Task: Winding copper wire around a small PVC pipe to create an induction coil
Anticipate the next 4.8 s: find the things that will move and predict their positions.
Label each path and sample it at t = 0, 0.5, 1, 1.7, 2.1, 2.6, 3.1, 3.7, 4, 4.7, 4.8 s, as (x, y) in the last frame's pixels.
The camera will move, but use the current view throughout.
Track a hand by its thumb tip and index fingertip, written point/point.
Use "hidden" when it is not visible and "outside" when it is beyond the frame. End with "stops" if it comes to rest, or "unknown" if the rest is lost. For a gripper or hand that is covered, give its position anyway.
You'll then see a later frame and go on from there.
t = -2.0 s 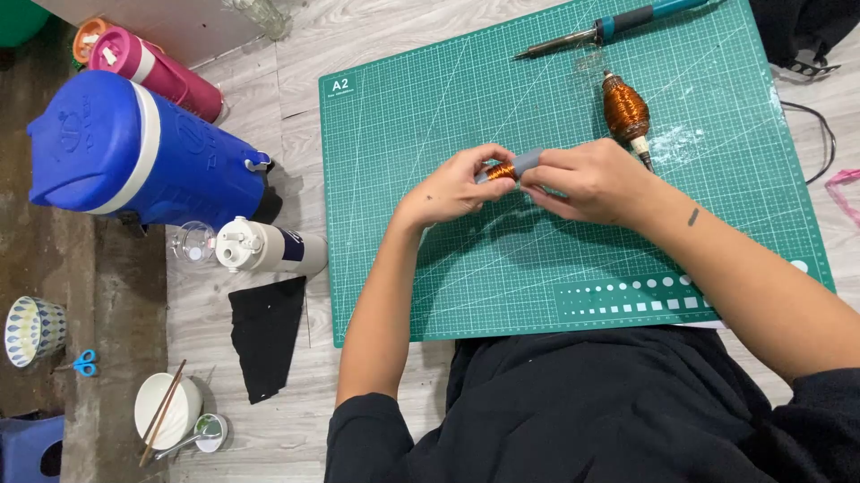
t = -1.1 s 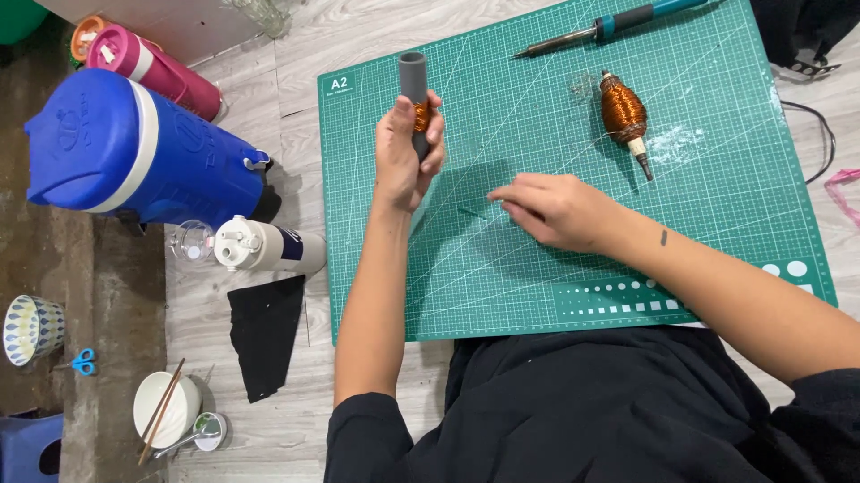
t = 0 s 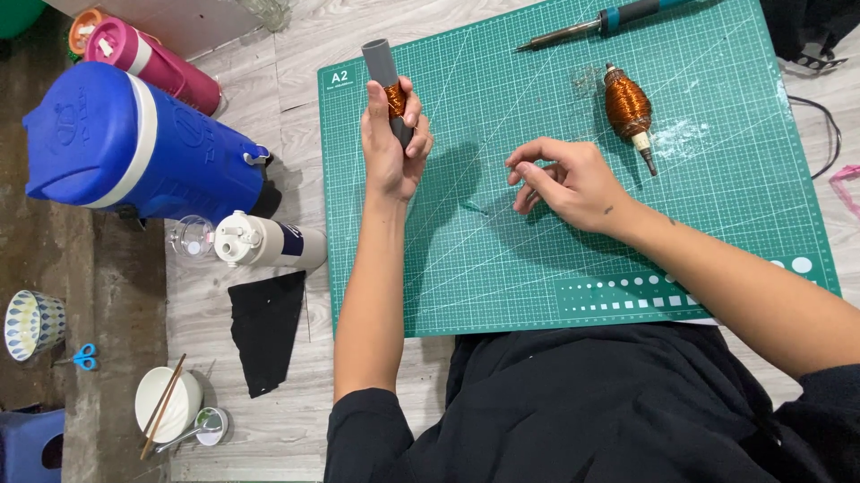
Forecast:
grey PVC pipe with copper coil: (391, 95) (393, 94) (405, 98) (398, 94) (389, 91) (387, 95) (310, 109) (300, 109) (268, 114) (442, 141) (459, 144)
spool of copper wire on a shaft: (628, 107) (628, 107) (628, 107) (628, 107) (628, 107) (628, 107) (628, 107) (640, 86) (671, 57) (686, 45) (686, 45)
left hand: (367, 90)/(407, 85) (371, 84)/(410, 86) (393, 83)/(423, 90) (382, 80)/(414, 85) (375, 78)/(404, 83) (377, 77)/(402, 87) (286, 108)/(310, 97) (272, 110)/(302, 96) (237, 122)/(278, 100) (463, 162)/(467, 149) (479, 155)/(483, 148)
right hand: (520, 172)/(508, 169) (518, 179)/(515, 176) (517, 196)/(511, 195) (517, 177)/(516, 169) (516, 174)/(513, 173) (503, 230)/(491, 224) (631, 63)/(634, 28) (653, 106)/(659, 76) (697, 69)/(669, 34) (504, 213)/(482, 185) (505, 199)/(482, 191)

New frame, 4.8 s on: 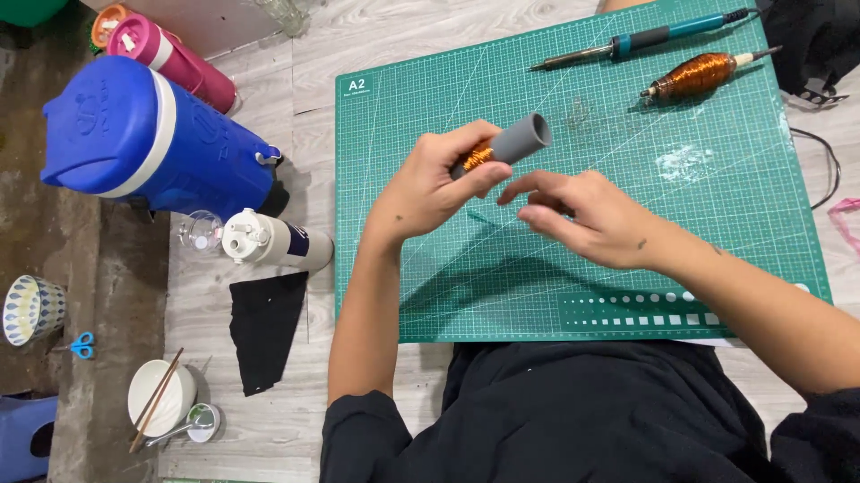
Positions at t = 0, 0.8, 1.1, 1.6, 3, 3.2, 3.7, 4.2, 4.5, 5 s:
grey PVC pipe with copper coil: (492, 152) (536, 228) (521, 169) (524, 200) (544, 218) (535, 191) (533, 195) (545, 215) (521, 164) (545, 232)
left hand: (512, 163)/(514, 157) (530, 242)/(513, 246) (529, 182)/(511, 189) (518, 215)/(526, 221) (537, 235)/(530, 242) (535, 211)/(529, 220) (533, 218)/(529, 217) (550, 236)/(536, 237) (535, 186)/(529, 186) (553, 246)/(536, 260)
right hand: (530, 207)/(506, 199) (560, 184)/(560, 185) (556, 196)/(537, 181) (552, 202)/(544, 202) (558, 179)/(571, 187) (552, 188)/(557, 195) (561, 198)/(571, 205) (558, 182)/(571, 189) (559, 187)/(566, 197) (553, 190)/(568, 197)

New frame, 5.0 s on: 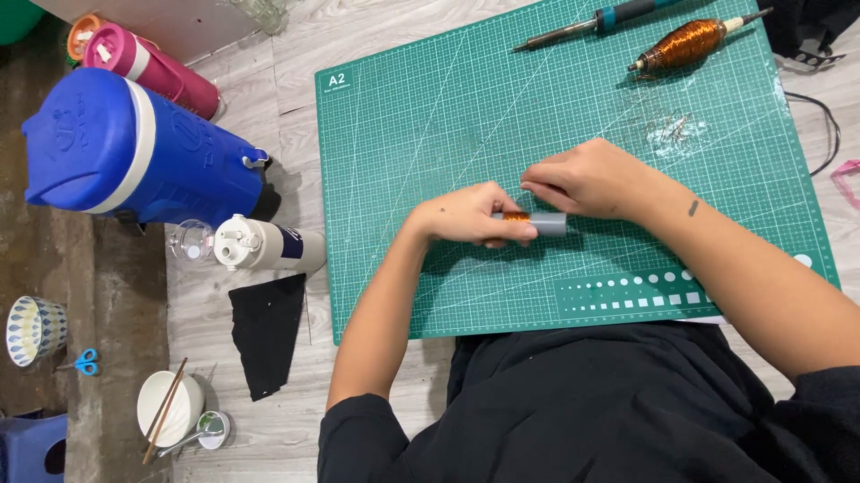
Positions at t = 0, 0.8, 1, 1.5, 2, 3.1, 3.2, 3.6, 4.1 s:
grey PVC pipe with copper coil: (524, 223) (515, 187) (519, 217) (511, 166) (481, 129) (466, 127) (470, 127) (476, 128) (452, 118)
left hand: (533, 236)/(518, 251) (522, 193)/(510, 218) (532, 227)/(514, 246) (534, 190)/(517, 189) (497, 125)/(501, 146) (473, 114)/(493, 128) (476, 115)/(496, 131) (481, 117)/(498, 134) (453, 107)/(473, 122)
right hand: (530, 179)/(546, 185) (538, 179)/(542, 186) (531, 179)/(538, 180) (535, 167)/(539, 170) (538, 151)/(530, 131) (538, 143)/(527, 115) (540, 141)/(529, 115) (540, 138)/(530, 143) (534, 152)/(534, 182)

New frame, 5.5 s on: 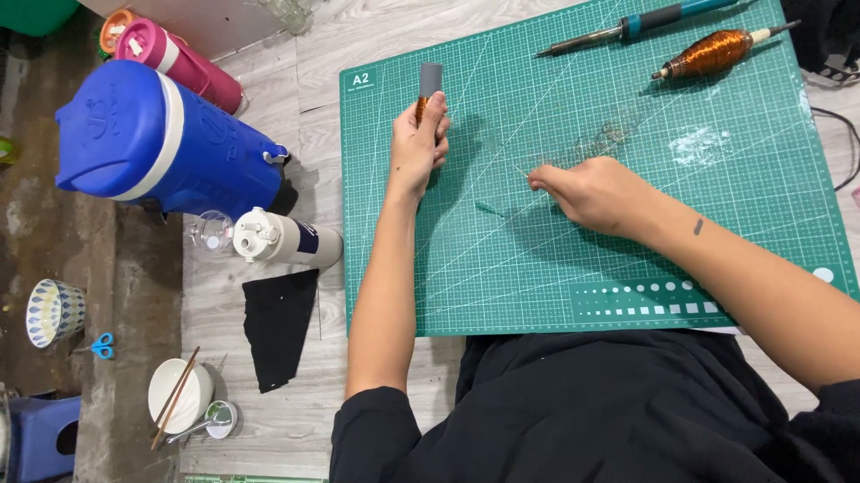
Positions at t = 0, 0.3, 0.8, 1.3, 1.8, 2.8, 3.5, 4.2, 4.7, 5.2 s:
grey PVC pipe with copper coil: (426, 105) (410, 101) (370, 98) (513, 158) (512, 161) (505, 130) (532, 165) (534, 202) (506, 139) (538, 208)
left hand: (437, 89)/(445, 114) (421, 84)/(429, 110) (375, 82)/(390, 102) (531, 177)/(523, 180) (526, 181)/(511, 153) (508, 137)/(496, 123) (535, 172)/(526, 162) (530, 203)/(523, 187) (503, 144)/(492, 131) (537, 213)/(532, 202)
right hand: (542, 178)/(545, 185) (541, 186)/(542, 195) (523, 207)/(529, 214) (528, 193)/(507, 169) (531, 173)/(515, 167) (535, 172)/(533, 177) (550, 171)/(545, 171) (546, 170)/(543, 165) (541, 178)/(538, 175) (550, 170)/(553, 166)

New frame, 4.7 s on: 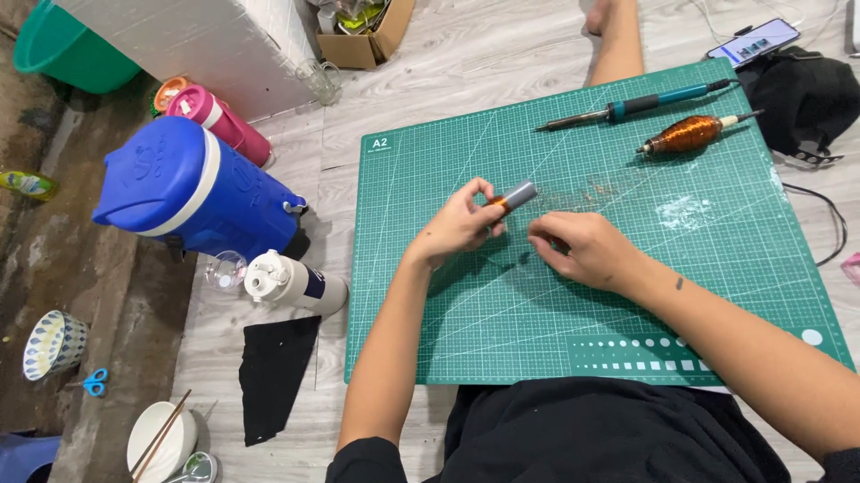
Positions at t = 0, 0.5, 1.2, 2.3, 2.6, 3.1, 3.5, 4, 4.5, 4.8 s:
grey PVC pipe with copper coil: (505, 203) (532, 265) (529, 242) (523, 208) (530, 244) (538, 233) (532, 209) (527, 201) (479, 181) (460, 174)
left hand: (502, 207)/(493, 195) (530, 269)/(527, 259) (527, 246)/(529, 232) (532, 210)/(521, 205) (537, 250)/(531, 239) (553, 245)/(537, 225) (542, 226)/(534, 205) (544, 202)/(540, 215) (474, 164)/(495, 177) (446, 158)/(470, 167)
right hand: (535, 238)/(532, 235) (543, 232)/(545, 229) (551, 236)/(543, 228) (549, 226)/(544, 225) (552, 238)/(557, 233) (553, 225)/(565, 229) (554, 221)/(542, 207) (552, 223)/(534, 189) (549, 211)/(565, 143) (551, 216)/(556, 153)

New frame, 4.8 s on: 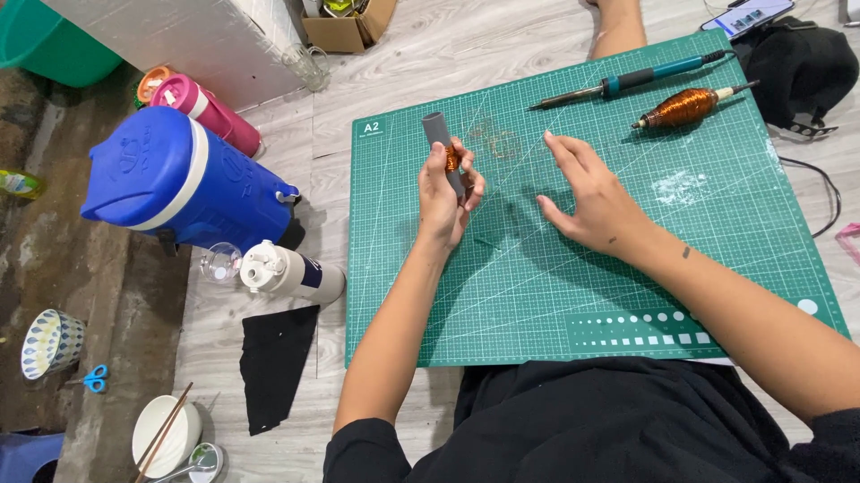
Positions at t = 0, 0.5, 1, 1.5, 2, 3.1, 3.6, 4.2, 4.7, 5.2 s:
grey PVC pipe with copper coil: (447, 157) (450, 161) (464, 167) (477, 169) (519, 183) (525, 207) (504, 221) (512, 220) (515, 214) (531, 201)
white water bottle with clear flip lid: (293, 274) (293, 274) (293, 274) (293, 274) (293, 274) (293, 274) (293, 274) (286, 281) (246, 333) (510, 392)
left hand: (433, 141)/(458, 149) (436, 144)/(464, 153) (454, 150)/(480, 162) (472, 154)/(495, 165) (528, 182)/(537, 196) (533, 221)/(531, 183) (251, 279)/(208, 279) (311, 257)/(244, 291) (292, 335)/(183, 334) (502, 451)/(462, 423)
right hand: (542, 196)/(544, 131) (534, 201)/(529, 143) (526, 213)/(514, 164) (539, 195)/(535, 182) (531, 197)/(539, 180) (528, 222)/(543, 221) (519, 236)/(508, 210) (522, 230)/(516, 206) (525, 222)/(521, 198) (528, 224)/(527, 203)

